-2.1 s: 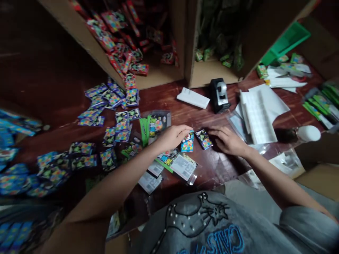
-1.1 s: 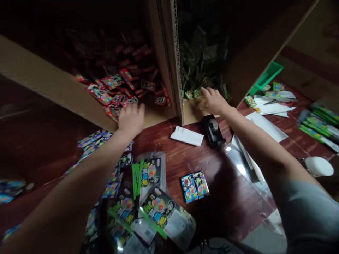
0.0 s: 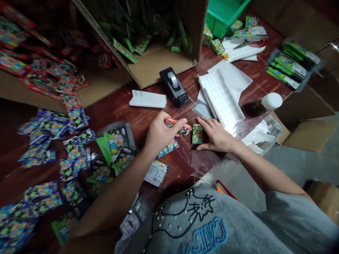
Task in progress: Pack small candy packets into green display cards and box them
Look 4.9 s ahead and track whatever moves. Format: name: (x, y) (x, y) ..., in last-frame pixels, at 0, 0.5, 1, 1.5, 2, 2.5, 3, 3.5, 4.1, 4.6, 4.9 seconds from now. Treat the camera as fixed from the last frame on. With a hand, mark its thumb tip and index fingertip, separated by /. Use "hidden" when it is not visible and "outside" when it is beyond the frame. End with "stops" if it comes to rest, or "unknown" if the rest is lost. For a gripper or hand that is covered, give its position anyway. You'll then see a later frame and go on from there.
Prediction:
blue candy packet: (164, 150) (164, 150) (164, 150) (164, 150) (153, 152) (166, 174) (169, 165) hidden hidden hidden hidden
purple candy packet: (173, 145) (173, 145) (173, 145) (173, 145) (175, 149) (177, 154) (178, 159) (174, 164) (175, 166) (169, 163) hidden
red candy packet: (178, 126) (186, 125) (179, 138) (179, 138) hidden hidden hidden (186, 155) (185, 160) (178, 156) (177, 152)
green candy packet: (198, 133) (194, 136) (187, 139) (180, 143) (173, 147) stops
green display card in clear sleeve: (152, 171) (152, 171) (148, 174) (147, 183) (141, 192) (151, 182) (153, 176) (153, 179) (158, 177) (156, 174) (155, 173)
left hand: (183, 120)/(172, 124) (180, 128)/(180, 130) (143, 185)/(155, 160) (151, 197)/(137, 173) (146, 202)/(126, 188) (153, 195)/(137, 179) (159, 189)/(143, 171) (158, 190)/(147, 170) (161, 186)/(147, 169) (162, 184)/(149, 166) (162, 182)/(146, 166)
right hand: (196, 148)/(195, 118) (190, 142)/(193, 122) (178, 149)/(168, 131) (175, 152)/(160, 131) (157, 165)/(145, 148) (167, 189)/(149, 169) (176, 173)/(160, 160) (178, 173)/(160, 161) (178, 175)/(158, 162) (180, 168)/(158, 151) (176, 170)/(160, 148)

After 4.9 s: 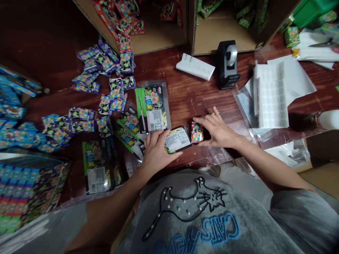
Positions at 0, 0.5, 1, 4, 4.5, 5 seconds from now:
red candy packet: (197, 132) (197, 137) (197, 140) hidden hidden hidden
green display card in clear sleeve: (172, 141) (175, 143) (178, 141) (183, 151) (178, 150) (171, 147)
right hand: (198, 145)/(192, 118) (199, 149)/(191, 123) (196, 150)/(190, 121) (194, 123)/(204, 112) (180, 136)/(190, 129) (170, 140)/(169, 127)

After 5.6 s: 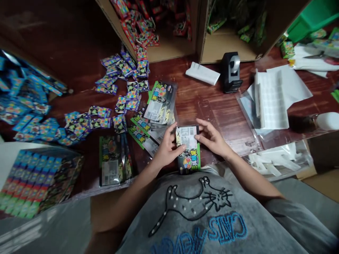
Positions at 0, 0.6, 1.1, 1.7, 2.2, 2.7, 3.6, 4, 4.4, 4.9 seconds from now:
green display card in clear sleeve: (188, 149) (187, 148) (188, 147) (188, 137) (188, 137) (188, 137) (190, 142) (177, 128) (189, 149) (181, 152)
white sticker strip: (203, 73) (203, 73) (203, 73) (200, 84) (199, 95) (197, 96) (198, 83) stops
left hand: (186, 146)/(177, 125) (175, 129)/(172, 129) (183, 129)/(183, 129) (182, 101)/(182, 100) (192, 81)/(191, 85) (185, 78)/(183, 88) (188, 126)/(187, 121) (165, 117)/(161, 111) (183, 148)/(178, 137) (174, 137)/(173, 135)
right hand: (196, 138)/(195, 121) (189, 131)/(187, 131) (196, 124)/(192, 126) (195, 75)/(195, 71) (195, 81)/(197, 83) (194, 69)/(196, 53) (192, 123)/(185, 99) (212, 120)/(229, 95) (198, 131)/(201, 107) (191, 139)/(196, 117)

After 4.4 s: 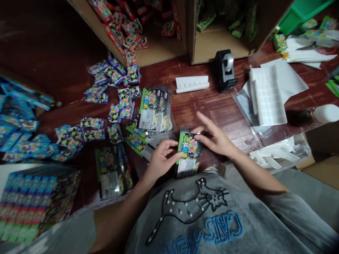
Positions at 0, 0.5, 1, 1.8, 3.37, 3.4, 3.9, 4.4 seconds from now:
green display card in clear sleeve: (189, 153) (182, 157) (181, 158) (183, 160) (168, 138) (172, 139) (176, 145) (169, 140)
left hand: (182, 153)/(176, 143) (172, 143)/(171, 141) (172, 142)/(171, 143) (174, 146)/(173, 143) (162, 132)/(164, 128) (165, 134)/(168, 130) (173, 158)/(174, 150) (157, 142)/(157, 145)
right hand: (197, 135)/(197, 111) (190, 144)/(193, 121) (183, 142)/(185, 119) (178, 144)/(177, 142) (187, 168)/(169, 155) (184, 163)/(168, 147) (174, 156)/(174, 150) (162, 141)/(171, 136)

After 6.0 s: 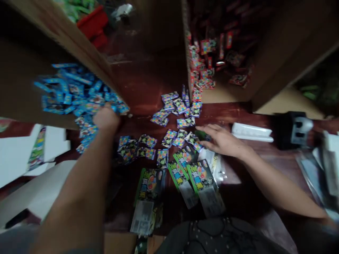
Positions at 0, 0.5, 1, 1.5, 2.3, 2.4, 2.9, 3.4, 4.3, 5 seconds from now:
blue candy packet: hidden (169, 118) (227, 149) (258, 190) (244, 203) (244, 198) (244, 193) stops
purple candy packet: hidden (199, 139) (268, 185) (273, 197) (258, 205) (261, 200) stops
red candy packet: hidden hidden hidden hidden hidden hidden hidden (230, 87) outside (334, 229)
green candy packet: hidden hidden hidden hidden hidden hidden hidden (287, 83) outside outside
green display card in clear sleeve: (206, 187) (206, 187) (206, 187) (206, 187) (206, 187) (206, 187) (206, 187) (206, 187) (206, 187) (213, 191)
red candy packet: hidden hidden hidden hidden hidden hidden hidden (204, 103) (218, 116) (218, 116)
left hand: (129, 105)/(118, 103) (190, 132)/(181, 113) (243, 159)/(240, 144) (259, 208)/(275, 181) (255, 209)/(253, 190) (258, 200)/(255, 179) (220, 83)/(218, 77) (224, 94)/(226, 85) (284, 227)/(301, 197) (200, 199)/(225, 194)
right hand: (202, 141)/(194, 127) (205, 151)/(198, 131) (266, 196)/(272, 175) (276, 212)/(277, 184) (255, 217)/(263, 187) (261, 220)/(270, 182) (268, 88)/(284, 64) (274, 93)/(281, 75) (295, 230)/(311, 198) (277, 230)/(272, 192)

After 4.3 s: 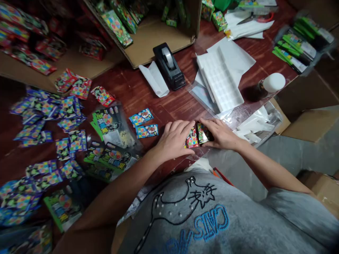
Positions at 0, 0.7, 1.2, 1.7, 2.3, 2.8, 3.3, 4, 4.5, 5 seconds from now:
blue candy packet: (170, 147) (170, 147) (172, 141) (175, 152) (172, 145) (173, 148) (173, 150) hidden hidden hidden
red candy packet: (192, 138) (178, 134) (178, 134) (178, 134) (178, 134) (178, 134) (178, 134) (180, 138) (181, 140) (184, 135)
green candy packet: (202, 133) (196, 132) (190, 131) (190, 131) (190, 131) (190, 131) (190, 131) (190, 131) (192, 133) (194, 134)
green display card in clear sleeve: (118, 159) (134, 166) (148, 167) (155, 167) (155, 169) (155, 164) (155, 163) (165, 158) (163, 156) (165, 153)
left hand: (194, 150)/(194, 122) (129, 180)/(149, 160) (157, 174)/(144, 159) (161, 164)/(157, 154) (152, 156)/(155, 158) (161, 173)/(145, 154) (159, 173)/(147, 152) (166, 169)/(157, 148) (166, 166)/(154, 145) (168, 163)/(156, 143)
right hand: (202, 146)/(198, 118) (189, 156)/(177, 132) (173, 152)/(165, 133) (180, 158)/(164, 146) (178, 156)/(164, 142) (177, 161)/(166, 143) (176, 164)/(166, 146) (185, 154)/(166, 135) (184, 148)/(170, 128) (196, 152)/(182, 119)

